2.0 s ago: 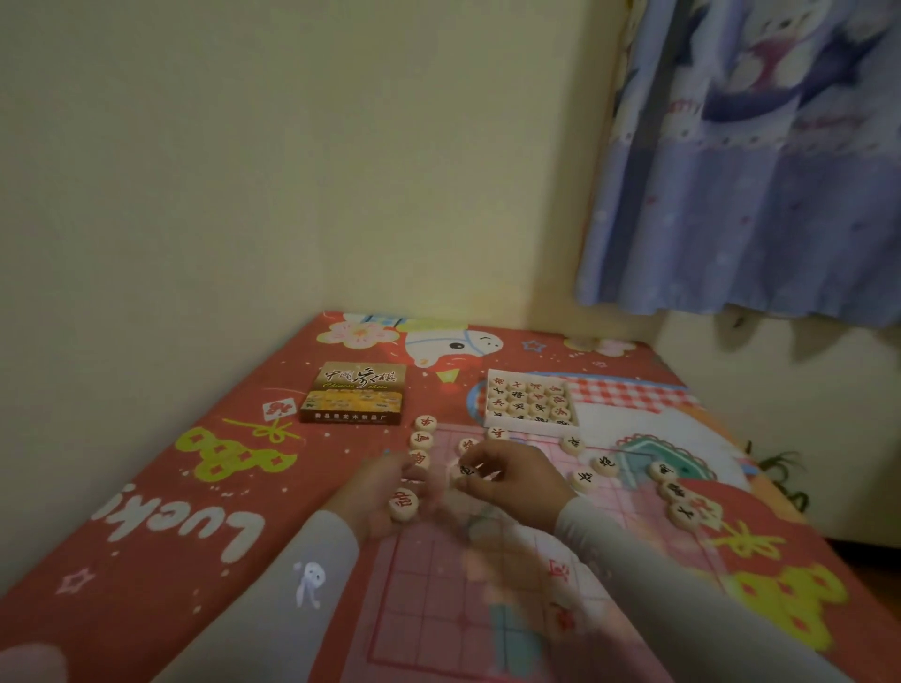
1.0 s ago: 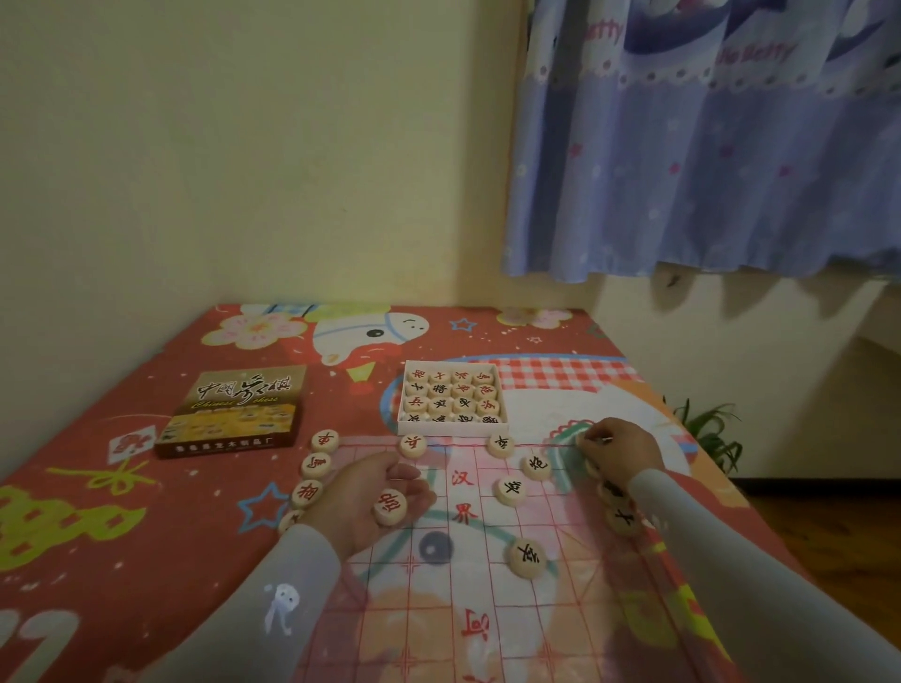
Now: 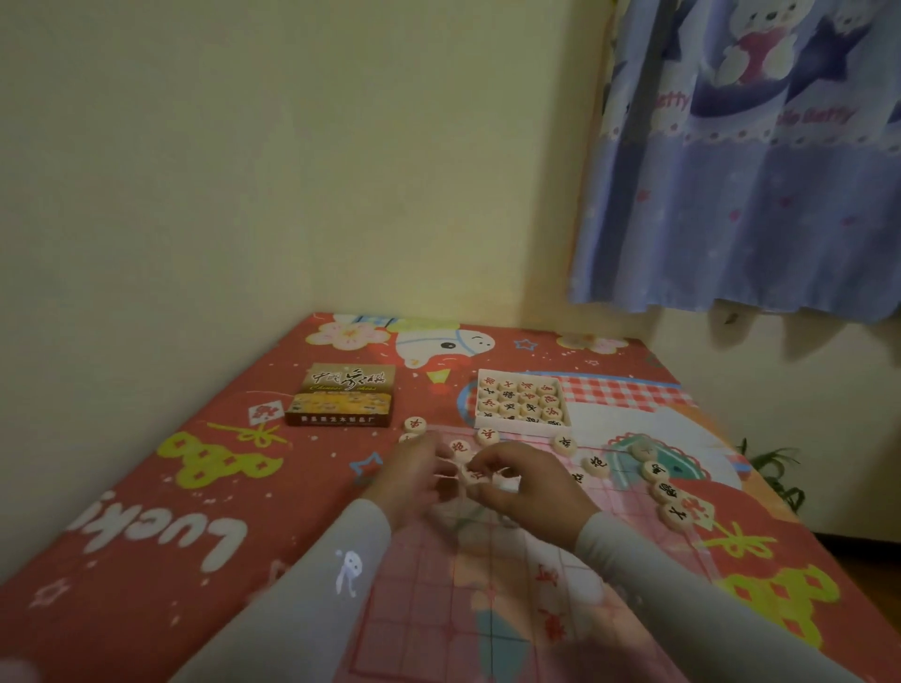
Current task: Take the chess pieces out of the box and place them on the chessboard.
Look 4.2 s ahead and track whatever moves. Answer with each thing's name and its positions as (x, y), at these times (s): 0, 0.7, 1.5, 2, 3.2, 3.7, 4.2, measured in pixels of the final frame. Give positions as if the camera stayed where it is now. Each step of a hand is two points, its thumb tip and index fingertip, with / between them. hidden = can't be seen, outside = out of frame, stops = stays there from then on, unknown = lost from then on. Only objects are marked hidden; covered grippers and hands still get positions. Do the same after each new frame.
round wooden chess piece, red general: (470, 473) (401, 508) (383, 519) hidden hidden hidden hidden
left hand: (442, 437)/(457, 455) (329, 488)/(318, 462) (347, 458)/(335, 450) (478, 397)/(476, 401) (491, 390)/(487, 381) (492, 399)/(495, 388) (491, 385)/(492, 370)
right hand: (470, 488)/(469, 472) (399, 511)/(396, 504) (447, 443)/(453, 445) (522, 410)/(524, 408) (519, 404)/(521, 398) (520, 393)/(528, 385) (519, 389)/(524, 378)

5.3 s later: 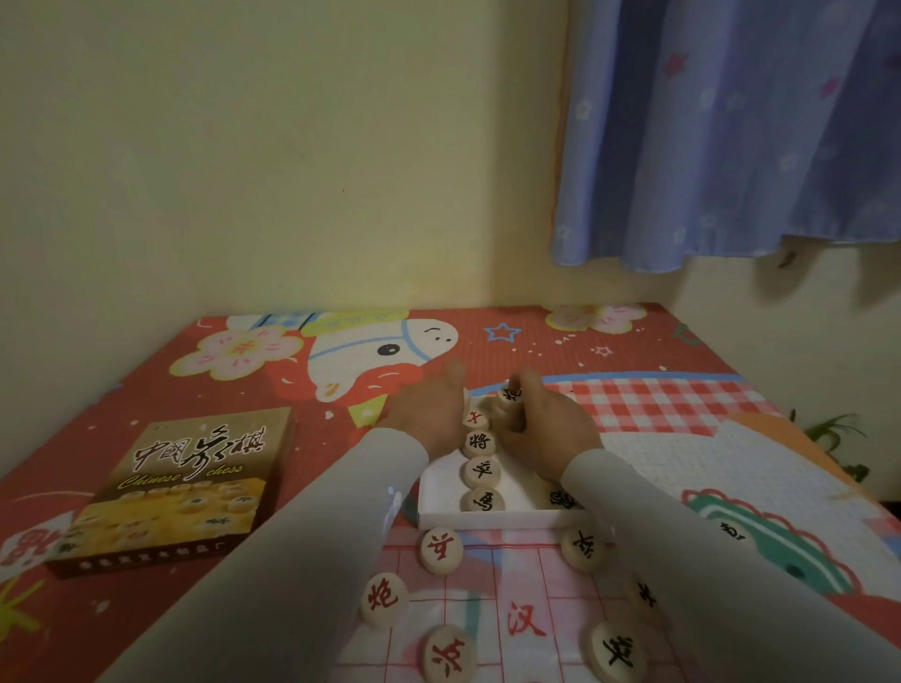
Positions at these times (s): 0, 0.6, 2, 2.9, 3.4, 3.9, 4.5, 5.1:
round wooden chess piece, black cannon: (510, 396) (509, 374) outside outside outside outside outside outside
left hand: (452, 419)/(454, 382) (462, 411)/(433, 380) (191, 672)/outside outside outside outside outside outside
right hand: (504, 415)/(513, 386) (494, 415)/(507, 380) outside outside outside outside unknown

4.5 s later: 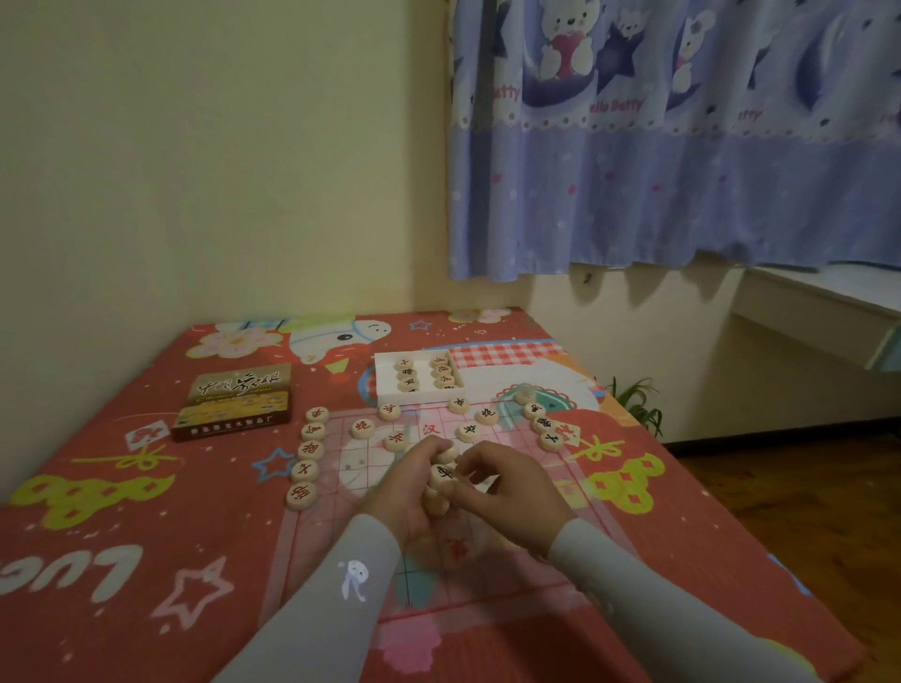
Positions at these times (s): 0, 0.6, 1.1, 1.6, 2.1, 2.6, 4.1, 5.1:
round wooden chess piece, black chariot: (443, 475) (504, 452) (613, 526) (631, 558) stops
round wooden chess piece, black soldier: hidden hidden hidden hidden (565, 477) (607, 485) (496, 516) (496, 516)
round wooden chess piece, red soldier: hidden hidden hidden hidden hidden hidden (479, 477) (501, 487)
round wooden chess piece, red chariot: hidden (426, 468) (474, 478) (504, 499) (501, 499) (487, 476) (438, 496) (405, 473)
left hand: (457, 443)/(457, 458) (443, 432)/(450, 445) (493, 438)/(497, 454) (532, 461)/(532, 474) (530, 449)/(544, 479) (505, 456)/(513, 460) (477, 470)/(476, 477) (420, 458)/(431, 455)
right hand: (444, 488)/(456, 474) (494, 457)/(503, 454) (601, 534)/(606, 527) (610, 527)/(615, 522) (556, 490)/(557, 457) (596, 494)/(596, 466) (469, 485)/(474, 455) (498, 496)/(495, 467)

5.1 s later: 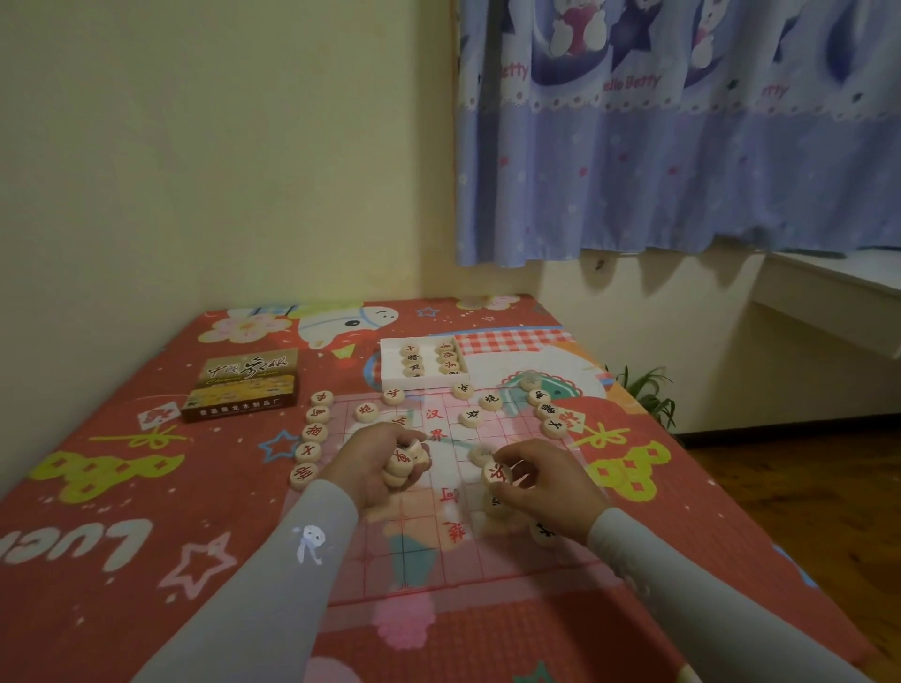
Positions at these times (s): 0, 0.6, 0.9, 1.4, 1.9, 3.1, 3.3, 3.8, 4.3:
round wooden chess piece, red soldier: (497, 473) (404, 465) (392, 466) hidden hidden hidden hidden hidden hidden
round wooden chess piece, black advisor: hidden hidden hidden (410, 466) (471, 465) (583, 478) (587, 468) (564, 463) (564, 463)
round wooden chess piece, red chariot: (401, 459) (319, 474) (318, 479) (358, 485) (367, 475) (437, 469) (435, 469) (435, 467) (446, 475)
left hand: (416, 444)/(427, 441) (339, 444)/(343, 448) (340, 451)/(340, 453) (384, 457)/(390, 464) (389, 461)/(393, 461) (458, 455)/(453, 452) (454, 455)/(448, 453) (453, 443)/(456, 450) (457, 433)/(471, 455)
right hand: (493, 482)/(492, 453) (399, 465)/(397, 462) (384, 462)/(387, 459) (400, 477)/(401, 443) (462, 474)/(463, 448) (575, 482)/(576, 469) (576, 464)/(580, 457) (549, 449)/(553, 445) (474, 477)/(465, 452)

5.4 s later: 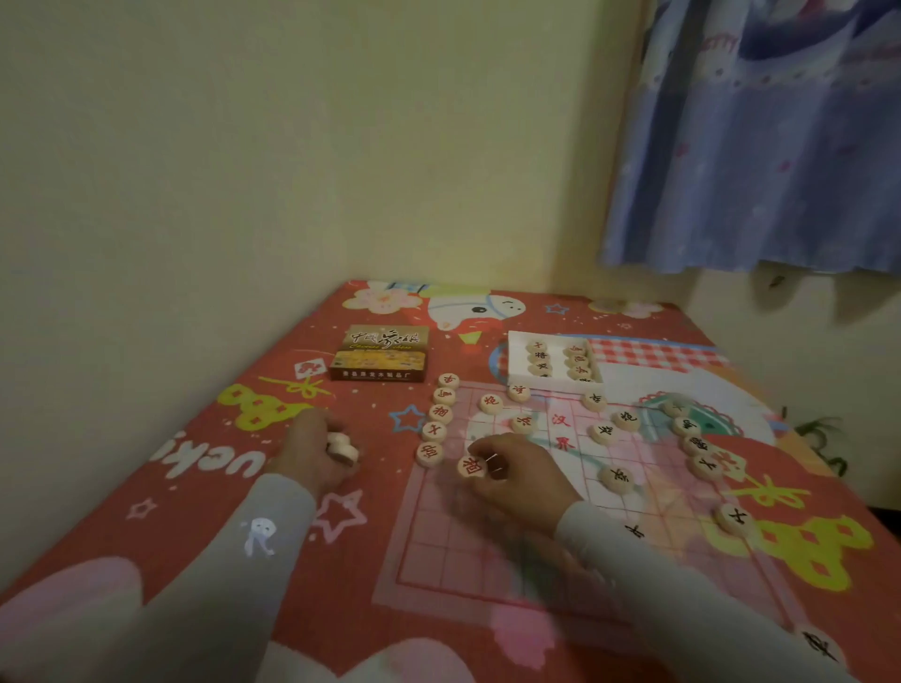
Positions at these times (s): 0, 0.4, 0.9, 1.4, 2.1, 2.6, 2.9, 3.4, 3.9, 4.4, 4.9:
round wooden chess piece, red elephant: (472, 466) (421, 476) (403, 501) stops
round wooden chess piece, red chariot: (339, 444) (308, 455) (322, 459) (386, 450) (438, 444) (411, 533) (390, 572) stops
round wooden chess piece, red soldier: (345, 453) (306, 464) (314, 472) (371, 474) (343, 446) (348, 445) (356, 453) (429, 476) (494, 483) (518, 504) (504, 527)
left hand: (345, 435)/(328, 430) (315, 447)/(312, 434) (323, 453)/(332, 442) (394, 426)/(416, 429) (356, 432)/(354, 424) (351, 440)/(357, 438) (364, 441)/(364, 440) (439, 497)/(441, 437) (442, 464)/(450, 437) (370, 455)/(360, 429) (370, 460)/(361, 435)
right hand: (469, 474)/(468, 448) (416, 480)/(420, 458) (400, 507)/(409, 499) (387, 453)/(389, 440) (427, 452)/(431, 432) (401, 546)/(398, 517) (378, 585)/(375, 552) (457, 468)/(457, 473) (478, 480)/(496, 474) (508, 510)/(510, 486) (500, 509)/(508, 500)

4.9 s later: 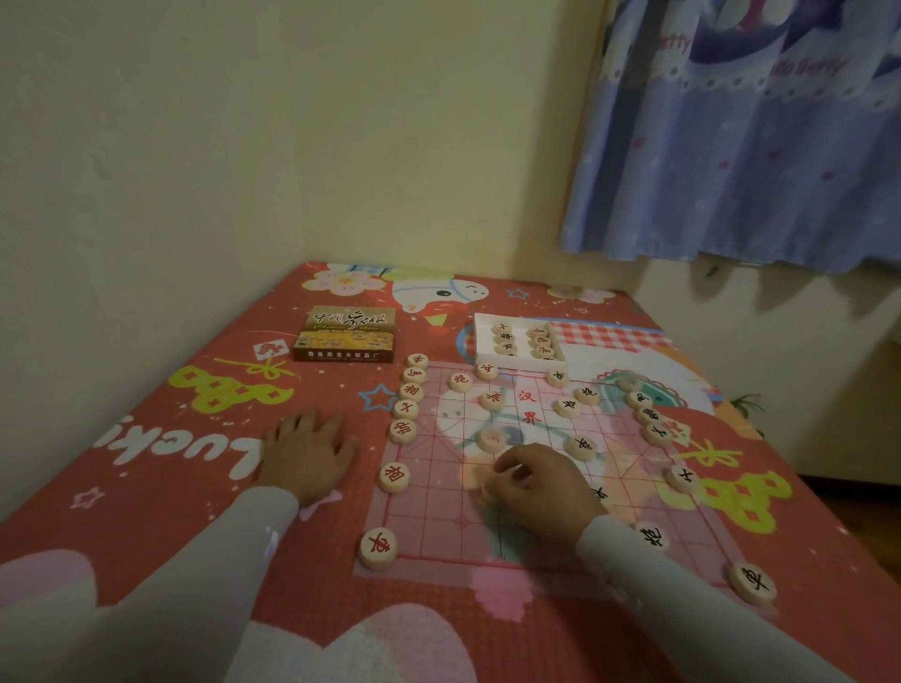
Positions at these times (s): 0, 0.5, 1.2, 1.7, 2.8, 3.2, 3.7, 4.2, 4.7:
stack of round wooden chess pieces: (504, 339) (504, 339) (506, 323) hidden (514, 327) (513, 316) (519, 322) (504, 310) (485, 350)
stack of round wooden chess pieces: (542, 342) (542, 342) (537, 329) (542, 334) (539, 325) (539, 314) (535, 319) (536, 302) (490, 323)
left hand: (352, 436)/(341, 412) (460, 343)/(453, 351) (521, 351)/(505, 347) (514, 332)/(509, 330) (516, 335)/(512, 318) (507, 317)/(507, 303) (512, 325)/(513, 312) (507, 297)/(490, 303) (482, 321)/(492, 325)
right hand: (486, 477)/(492, 469) (538, 361)/(541, 367) (546, 353)/(546, 344) (543, 336)/(549, 330) (539, 331)/(542, 323) (538, 323)/(541, 313) (532, 325)/(536, 315) (529, 314)/(540, 298) (488, 341)/(490, 311)

